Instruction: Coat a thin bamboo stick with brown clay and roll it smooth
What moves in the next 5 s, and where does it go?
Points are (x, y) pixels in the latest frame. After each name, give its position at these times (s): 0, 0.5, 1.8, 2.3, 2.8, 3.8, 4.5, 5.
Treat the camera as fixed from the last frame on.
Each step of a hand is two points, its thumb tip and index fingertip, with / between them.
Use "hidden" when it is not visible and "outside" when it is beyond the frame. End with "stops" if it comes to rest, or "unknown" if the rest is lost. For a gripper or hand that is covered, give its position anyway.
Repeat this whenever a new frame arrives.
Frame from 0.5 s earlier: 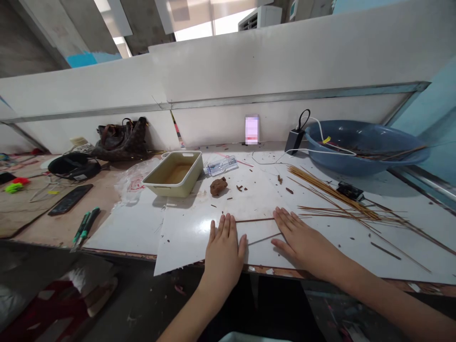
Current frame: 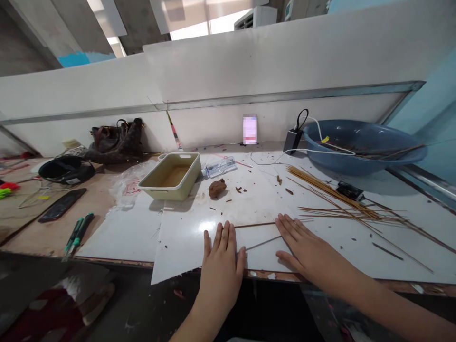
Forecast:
left hand: (239, 247)/(236, 224) (240, 250)/(238, 228) (214, 228)/(218, 222) (216, 226)/(219, 214) (250, 243)/(255, 226) (257, 243)/(253, 223) (249, 239)/(244, 221) (244, 242)/(241, 223)
right hand: (277, 251)/(278, 220) (280, 256)/(281, 224) (279, 251)/(275, 218) (280, 254)/(277, 221) (276, 252)/(269, 219) (269, 250)/(265, 220) (271, 247)/(271, 217) (276, 249)/(275, 218)

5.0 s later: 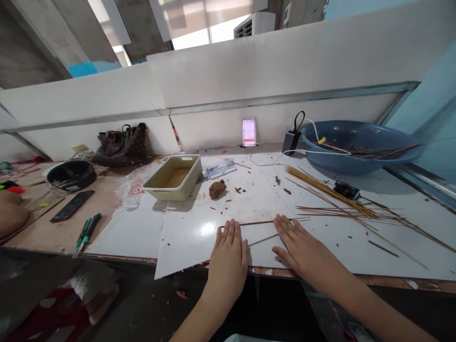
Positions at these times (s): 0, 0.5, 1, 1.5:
left hand: (243, 239)/(240, 221) (239, 242)/(238, 221) (240, 240)/(236, 219) (254, 239)/(250, 220)

